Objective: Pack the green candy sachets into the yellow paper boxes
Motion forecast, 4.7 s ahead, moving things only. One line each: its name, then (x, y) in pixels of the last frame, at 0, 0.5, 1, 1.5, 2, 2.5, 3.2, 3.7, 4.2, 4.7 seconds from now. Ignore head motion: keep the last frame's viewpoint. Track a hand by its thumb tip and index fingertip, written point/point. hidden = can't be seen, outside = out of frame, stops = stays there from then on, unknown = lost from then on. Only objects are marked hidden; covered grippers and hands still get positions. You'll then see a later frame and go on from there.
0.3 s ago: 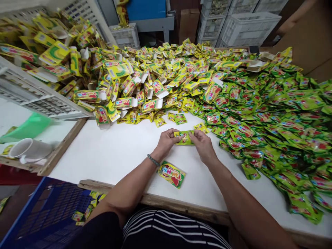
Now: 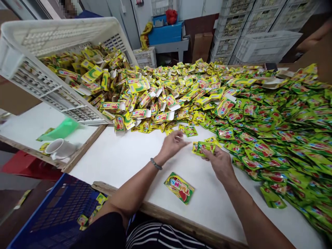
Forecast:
yellow paper box: (163, 118) (172, 123) (193, 151) (192, 157) (193, 156) (188, 154) (190, 158) (190, 157) (187, 154) (200, 177)
left hand: (190, 140)/(183, 133) (177, 135)/(170, 124) (197, 159)/(193, 144) (200, 158)/(197, 146) (201, 152)/(192, 142) (194, 145)/(190, 140) (194, 148)/(191, 143) (194, 147)/(193, 144) (191, 144)/(188, 139) (199, 156)/(198, 152)
right hand: (201, 148)/(202, 149) (206, 147)/(206, 147) (207, 146)/(211, 150) (203, 145)/(206, 145) (200, 147)/(197, 146) (198, 149)/(195, 149) (199, 149)/(196, 146) (200, 150)/(197, 147) (192, 153)/(192, 142) (214, 141)/(209, 137)

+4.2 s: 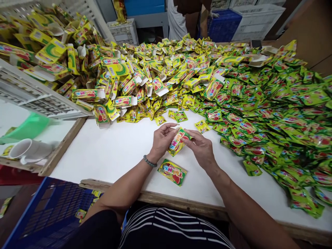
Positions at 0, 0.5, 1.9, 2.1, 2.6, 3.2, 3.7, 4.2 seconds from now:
yellow paper box: (177, 142) (191, 161) stops
yellow paper box: (159, 86) (159, 86) (159, 86) (159, 86) (160, 95) (157, 88) (176, 133) (183, 140)
small yellow sachet: (202, 127) (200, 126) (196, 132) (199, 131) (196, 133) (197, 132) (200, 130) hidden
left hand: (181, 131)/(178, 126) (189, 142)/(188, 138) (192, 126)/(186, 124) (159, 96)/(166, 83) (156, 95)/(161, 87) (156, 90)/(159, 86) (180, 135)/(173, 127) (188, 139)/(186, 136)
right hand: (182, 140)/(181, 129) (202, 125)/(197, 122) (192, 132)/(194, 129) (194, 131)/(197, 129) (193, 132)/(195, 131) (196, 130)/(196, 130) (196, 129)/(198, 129) unknown

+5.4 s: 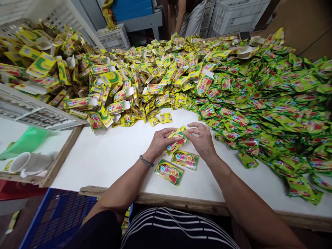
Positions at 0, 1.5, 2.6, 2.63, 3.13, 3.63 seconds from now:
yellow paper box: (175, 142) (174, 142) (171, 143) (172, 141) (183, 172) (183, 172)
green candy sachet: hidden hidden hidden hidden (202, 116) (194, 124)
left hand: (181, 139)/(178, 131) (177, 133)/(171, 127) (175, 131)/(170, 124) (176, 132)/(171, 124) (189, 160)/(193, 157) (169, 121)/(166, 117)
right hand: (184, 130)/(185, 134) (181, 135)/(177, 132) (179, 135)/(174, 128) (181, 133)/(174, 129) (198, 121)/(196, 121) (194, 126)/(194, 123)

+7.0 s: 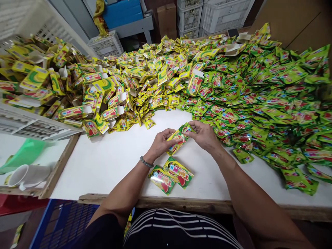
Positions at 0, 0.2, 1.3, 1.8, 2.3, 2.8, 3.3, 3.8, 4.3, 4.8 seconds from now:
yellow paper box: (176, 142) (174, 142) (173, 140) (175, 140) (175, 141) (175, 143) (170, 142) (170, 143) (169, 186) (169, 186)
small yellow sachet: (149, 123) (149, 123) (149, 123) (149, 123) (149, 123) (149, 123) (149, 123) (149, 123) (150, 124) (166, 127)
left hand: (182, 140)/(178, 135) (182, 140)/(177, 133) (175, 133)/(172, 127) (178, 136)/(169, 127) (178, 137)/(173, 127) (176, 135)/(173, 127) (171, 132)/(167, 124) (174, 133)/(168, 125) (154, 128)/(152, 125) (165, 128)/(164, 121)
right hand: (183, 131)/(188, 131) (184, 127)/(185, 129) (177, 131)/(178, 122) (179, 132)/(178, 129) (182, 133)/(180, 131) (183, 135)/(180, 134) (173, 138)/(170, 128) (173, 141)/(169, 130) (186, 136)/(184, 131) (184, 133)/(185, 129)

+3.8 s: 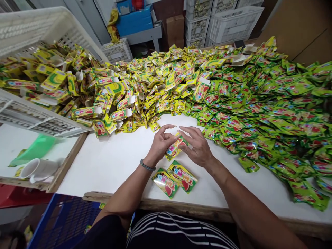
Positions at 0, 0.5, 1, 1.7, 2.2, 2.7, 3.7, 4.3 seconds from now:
yellow paper box: (176, 147) (173, 189) stops
yellow paper box: (125, 103) (125, 103) (125, 103) (125, 103) (125, 103) (128, 99) (183, 141) (178, 146)
green candy sachet: hidden (192, 143) (194, 139) (188, 139) (191, 138) (191, 137) (194, 134) (189, 135)
small yellow sachet: (155, 127) (157, 127) (171, 131) (178, 142) (181, 141) (182, 139) hidden hidden
left hand: (182, 137)/(175, 129) (160, 131)/(158, 128) (171, 132)/(170, 125) (181, 135)/(177, 139) (180, 134)/(179, 137) (133, 112)/(129, 104) (187, 147)/(184, 135) (186, 143)/(183, 139)
right hand: (180, 145)/(176, 133) (191, 140)/(189, 136) (190, 138)/(190, 134) (182, 141)/(188, 136) (184, 138)/(187, 136) (187, 137)/(190, 137) (188, 135)/(190, 133) (188, 135)/(188, 137)

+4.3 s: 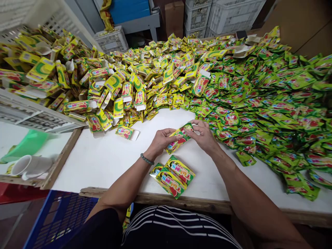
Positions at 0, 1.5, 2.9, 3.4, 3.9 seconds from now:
yellow paper box: (175, 141) (176, 140) (177, 142) (176, 139) (179, 166)
left hand: (184, 137)/(181, 134) (181, 136)/(174, 127) (181, 137)/(180, 127) (176, 130)/(174, 122) (169, 139)/(168, 134)
right hand: (186, 129)/(186, 131) (181, 132)/(179, 131) (184, 134)/(181, 132) (173, 139)/(174, 124) (197, 116)/(200, 109)

